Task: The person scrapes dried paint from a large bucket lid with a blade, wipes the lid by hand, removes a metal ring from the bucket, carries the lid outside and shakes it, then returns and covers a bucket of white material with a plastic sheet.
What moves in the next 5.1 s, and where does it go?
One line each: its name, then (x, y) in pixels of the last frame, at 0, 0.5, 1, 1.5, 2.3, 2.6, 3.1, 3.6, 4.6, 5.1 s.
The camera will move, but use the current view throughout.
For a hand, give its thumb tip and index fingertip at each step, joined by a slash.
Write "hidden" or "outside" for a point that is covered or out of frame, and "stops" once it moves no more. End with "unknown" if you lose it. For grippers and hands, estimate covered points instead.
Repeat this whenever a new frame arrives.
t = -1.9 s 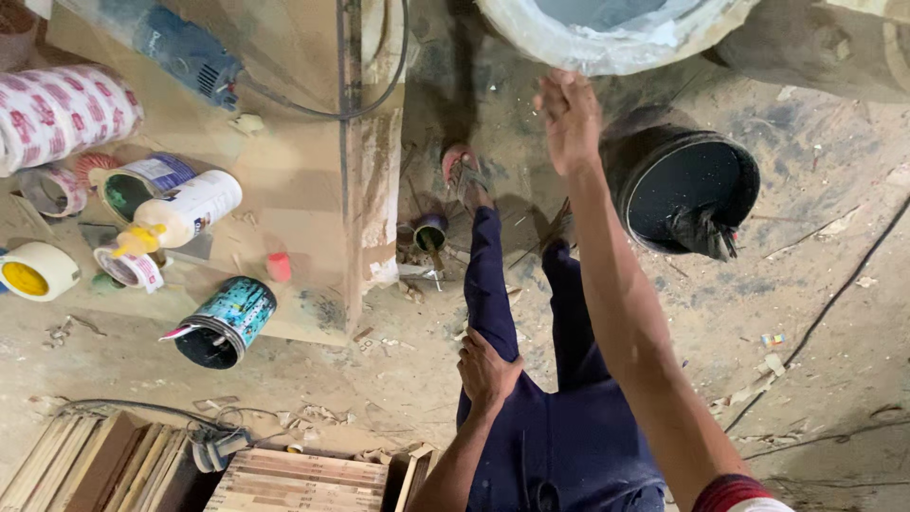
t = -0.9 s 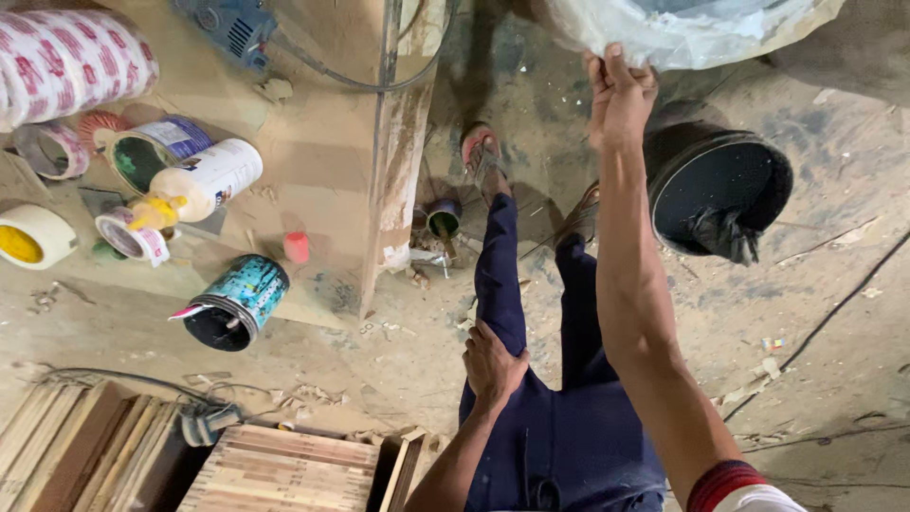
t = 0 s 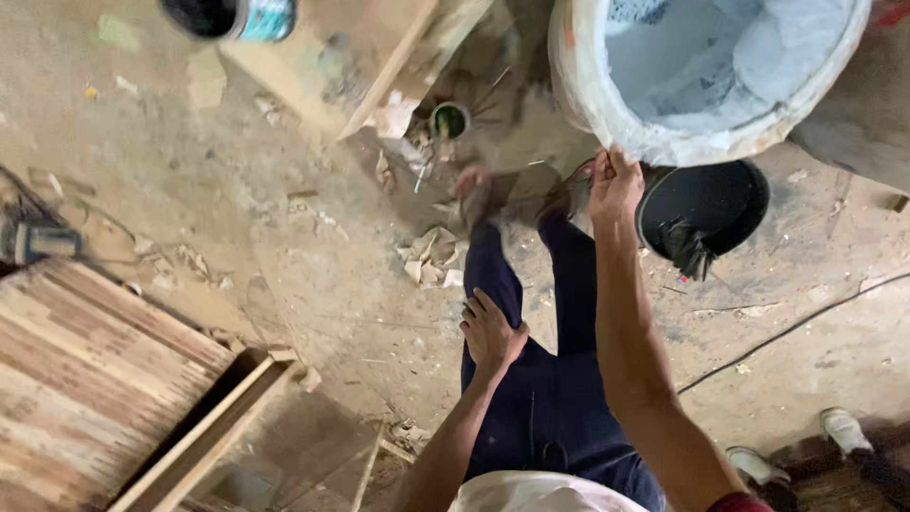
white bucket with plastic liner: (704, 68) (564, 172) (491, 255) (471, 251) stops
black bucket of dark liquid: (702, 210) (702, 210) (702, 210) (702, 210) (702, 210) (702, 210) (705, 198) (721, 204) outside outside
left hand: (523, 324)/(473, 291) (468, 377)/(428, 343) (469, 404)/(424, 378) (511, 407)/(470, 379) (625, 355)/(599, 312) (642, 351)/(617, 312) (642, 354)/(616, 318) (640, 356)/(611, 326) (678, 359)/(649, 331) (670, 343)/(635, 308)
right hand: (618, 145)/(619, 142) (503, 261)/(504, 261) (456, 333)/(457, 337) (646, 378)/(633, 376) (796, 249)/(761, 241) (786, 207)/(738, 194) (773, 188)/(726, 209) (673, 234)/(693, 230) (888, 266)/(906, 256) (878, 280)/(869, 272)

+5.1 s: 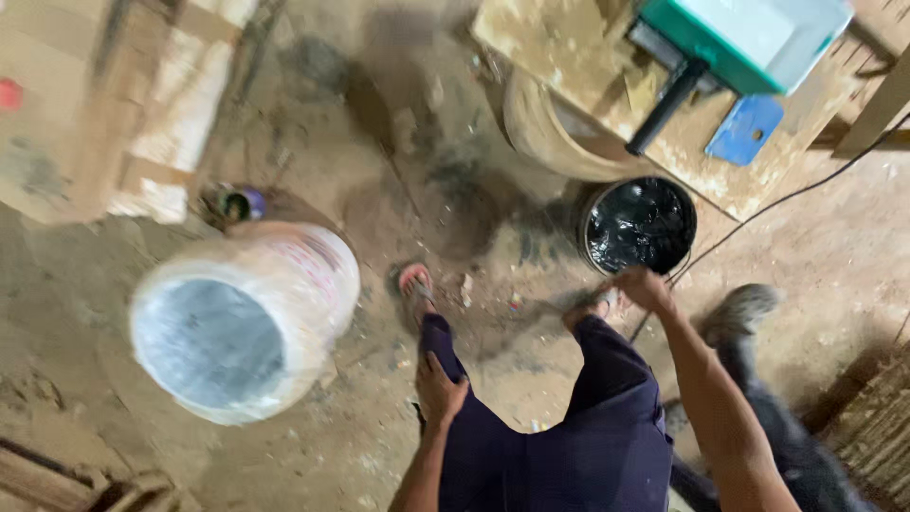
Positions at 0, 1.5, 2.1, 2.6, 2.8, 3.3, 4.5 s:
left hand: (465, 375)/(426, 348) (347, 163)/(291, 138) (361, 93)/(313, 64) (350, 85)/(308, 62) (353, 87)/(312, 58) (354, 78)/(316, 56) outside
right hand: (602, 274)/(600, 269) outside outside outside outside outside outside

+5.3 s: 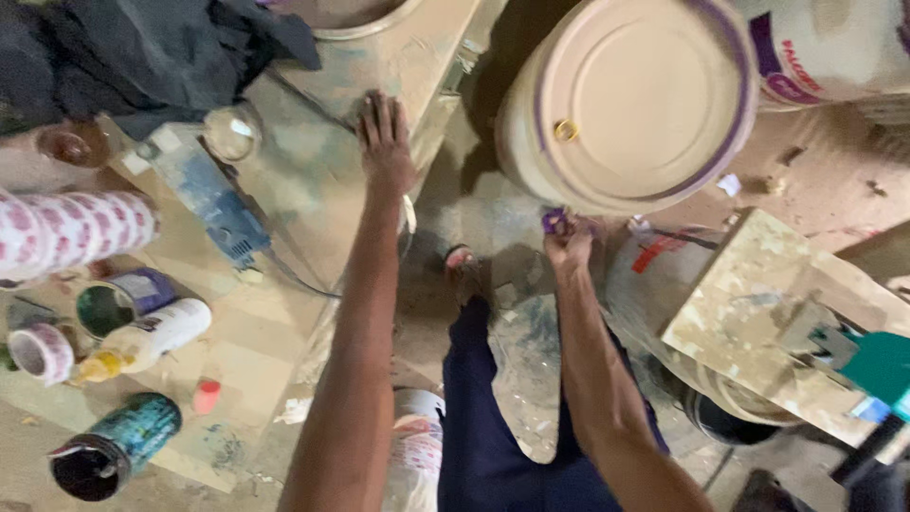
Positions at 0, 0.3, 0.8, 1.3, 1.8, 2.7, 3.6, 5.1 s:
large white bucket with dusty purple lid: (633, 107) (593, 186) (558, 276) (547, 337) (533, 334) stops
left hand: (414, 127)/(397, 46) (460, 236)/(430, 197) (524, 506)/(470, 461) outside/(472, 511) outside/(492, 506) outside outside outside
right hand: (570, 193)/(576, 189) (557, 267)/(558, 263) (546, 354)/(550, 351) (533, 410)/(539, 410) (567, 436)/(554, 428) outside outside outside

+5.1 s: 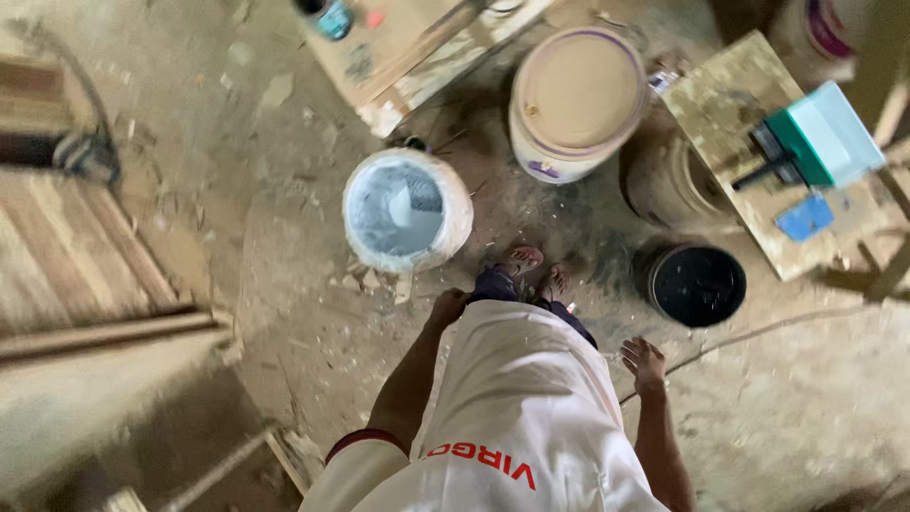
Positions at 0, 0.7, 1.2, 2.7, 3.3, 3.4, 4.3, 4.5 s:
large white bucket with dusty purple lid: (576, 102) (576, 102) (576, 102) (576, 102) (576, 102) (576, 102) (576, 102) (580, 121)
left hand: (480, 287)/(476, 292) (416, 362)/(424, 362) (320, 376)/(329, 373) (308, 306)/(313, 309) (440, 270)/(438, 267) (455, 271)/(450, 268) (632, 45)/(633, 38) (648, 56)/(652, 26)
right hand: (640, 325)/(628, 324) (549, 264)/(545, 265) (446, 299)/(446, 301) (436, 318)/(444, 319) (581, 346)/(580, 347) (607, 332)/(605, 331) (620, 150)/(629, 158) (606, 148)/(615, 157)

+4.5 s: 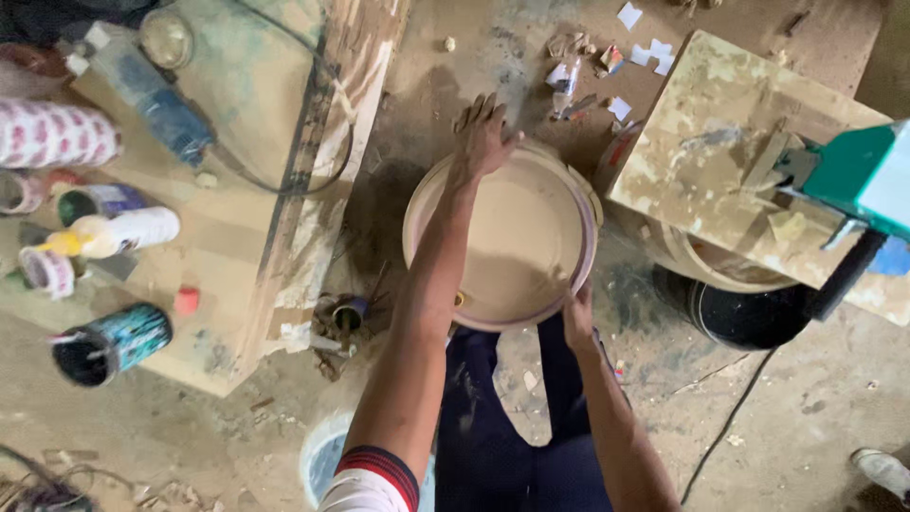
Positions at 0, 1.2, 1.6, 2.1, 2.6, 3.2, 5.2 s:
large white bucket with dusty purple lid: (502, 236) (460, 246) (450, 240) (450, 240) (450, 240) (450, 240) (440, 214)
small metal blade: (711, 139) (711, 139) (711, 139) (643, 192) (590, 232) (578, 225) (681, 127)
left hand: (537, 123)/(515, 81) (391, 154)/(383, 152) (418, 222)/(399, 198) (452, 242)/(415, 217) (446, 232)/(405, 206) (437, 216)/(406, 197) (396, 261)/(366, 272)
right hand: (559, 259)/(573, 245) (518, 217)/(527, 192) (727, 176)/(728, 153) (710, 142)/(726, 121) (593, 229)/(603, 227) (573, 211)/(564, 200) (434, 127)/(441, 83)

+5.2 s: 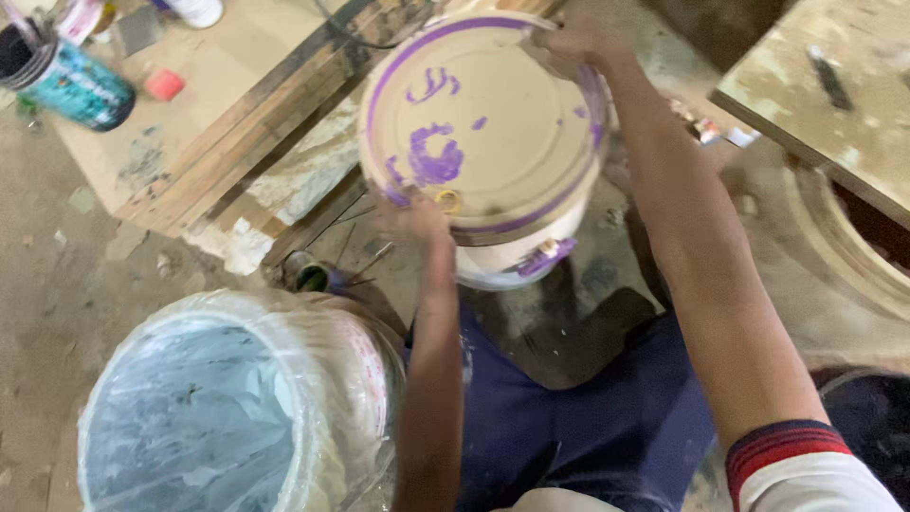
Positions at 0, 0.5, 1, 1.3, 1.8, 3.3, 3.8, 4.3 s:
large white bucket with dusty purple lid: (483, 142) (492, 154) (484, 157) (478, 161) (479, 152) (491, 152) stops
small metal blade: (829, 78) (829, 78) (829, 78) (829, 78) (829, 78) (809, 107) (713, 209) (637, 267)
left hand: (408, 183)/(369, 184) (392, 151)/(371, 129) (403, 182)/(367, 160) (385, 168)/(358, 141) (378, 147)/(358, 133) (470, 121)/(471, 106) (603, 214)/(582, 184) (575, 151)/(583, 136)

